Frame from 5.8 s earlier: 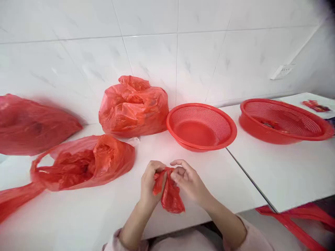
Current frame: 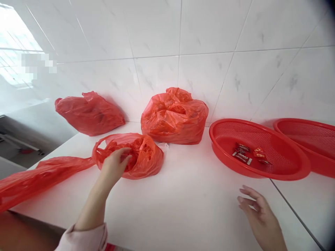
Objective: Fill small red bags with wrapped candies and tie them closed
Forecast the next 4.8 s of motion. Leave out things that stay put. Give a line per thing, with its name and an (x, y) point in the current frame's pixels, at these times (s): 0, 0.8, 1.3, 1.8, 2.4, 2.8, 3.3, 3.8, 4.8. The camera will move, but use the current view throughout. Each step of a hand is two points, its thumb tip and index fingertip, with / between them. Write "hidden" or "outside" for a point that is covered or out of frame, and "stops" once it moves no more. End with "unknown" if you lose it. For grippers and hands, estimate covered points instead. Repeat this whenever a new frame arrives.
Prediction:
small red plastic bag: hidden (54, 141) (168, 190) (201, 190) (211, 207) (208, 196) (204, 200) (198, 195) (227, 218)
left hand: (131, 155)/(131, 150) (59, 141)/(70, 131) (152, 171)/(155, 174) (168, 176)/(163, 173) (178, 188)/(188, 187) (178, 191)/(182, 172) (196, 175)/(196, 181) (170, 186)/(178, 179) (197, 192)/(200, 180)
right hand: (239, 199)/(243, 188) (124, 192)/(118, 182) (166, 190)/(163, 183) (235, 185)/(233, 189) (229, 183)/(230, 184) (229, 182)/(227, 181) (202, 199)/(196, 195) (229, 214)/(209, 186) (244, 152)/(244, 150)

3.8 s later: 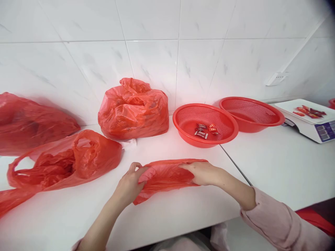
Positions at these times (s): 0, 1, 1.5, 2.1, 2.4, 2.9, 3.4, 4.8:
small red plastic bag: (169, 177) (189, 186) (186, 179) stops
large brown and white candy: (201, 134) (201, 134) (194, 128) (180, 187) stops
dark square wrapped candy: (200, 129) hidden hidden (197, 125) (200, 130) (193, 147) (187, 175) (187, 175)
left hand: (141, 179)/(149, 171) (163, 176)/(167, 165) (159, 164)/(162, 157) (159, 164)/(162, 157) stops
right hand: (193, 182)/(177, 167) (200, 131)/(200, 129) (195, 126)/(189, 125) (194, 124)/(190, 124) (195, 133)/(198, 132) (189, 144)/(188, 151) (199, 139)/(197, 136) (205, 133)/(205, 131)

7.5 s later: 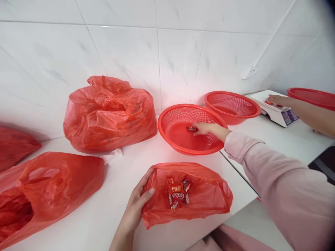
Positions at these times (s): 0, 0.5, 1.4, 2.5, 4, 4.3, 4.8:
small red plastic bag: (187, 192) (187, 192) (188, 195) (185, 205) (154, 223) (163, 218) (170, 223)
small brown wrapped candy: (193, 128) (191, 128) (169, 190) hidden hidden hidden hidden
red and gold wrapped candy: (200, 128) (200, 130) (181, 172) hidden hidden hidden hidden
left hand: (153, 185)/(155, 168) (153, 185)/(155, 168) (154, 187)/(155, 168) (96, 220)/(97, 220) (88, 210)/(97, 178) (160, 201)/(161, 167) (158, 161)/(165, 177)
right hand: (193, 132)/(192, 130) (190, 129)/(193, 132) (187, 174)/(173, 165) (241, 143)/(225, 131) (171, 142)/(162, 140) (149, 184)/(128, 153) (172, 174)/(174, 173)

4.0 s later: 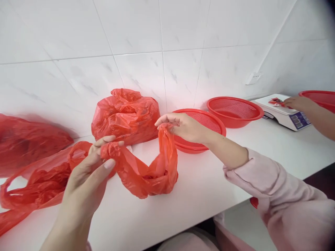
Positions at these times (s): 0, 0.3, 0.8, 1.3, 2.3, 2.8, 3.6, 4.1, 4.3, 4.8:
small red plastic bag: (148, 172) (154, 170) (160, 180) (167, 169) (168, 174) (169, 185) (166, 186) (169, 191) (170, 195) (171, 192)
left hand: (114, 156)/(118, 143) (154, 163)/(157, 145) (155, 142)/(160, 155) (154, 161)/(158, 161) (157, 171)/(163, 165) (159, 180)/(163, 174) (139, 191)/(138, 204) (168, 179)/(172, 178) (170, 178)/(171, 189) (174, 178)/(172, 188)
right hand: (160, 125)/(158, 127) (146, 146)/(136, 130) (163, 149)/(165, 149) (163, 148)/(152, 147) (178, 157)/(173, 157) (179, 162)/(176, 165) (191, 164)/(196, 172) (165, 170)/(168, 171) (158, 170)/(155, 170) (153, 165)/(149, 165)

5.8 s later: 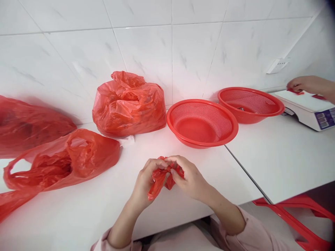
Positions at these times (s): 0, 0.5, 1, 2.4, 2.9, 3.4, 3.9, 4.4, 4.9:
small red plastic bag: (166, 176) (165, 181) (163, 184) hidden hidden hidden hidden hidden hidden
small red plastic bag: hidden hidden hidden hidden hidden hidden hidden (122, 171) (185, 162)
left hand: (168, 177)/(167, 171) (163, 172)/(163, 166) (160, 177)/(166, 173) unknown
right hand: (174, 171)/(166, 162) (167, 172)/(164, 163) (169, 175)/(167, 178) (152, 200)/(151, 202) (151, 199)/(152, 203) (151, 197)/(151, 202) (153, 198)/(151, 202) (153, 187)/(151, 174) (195, 154)/(195, 154)

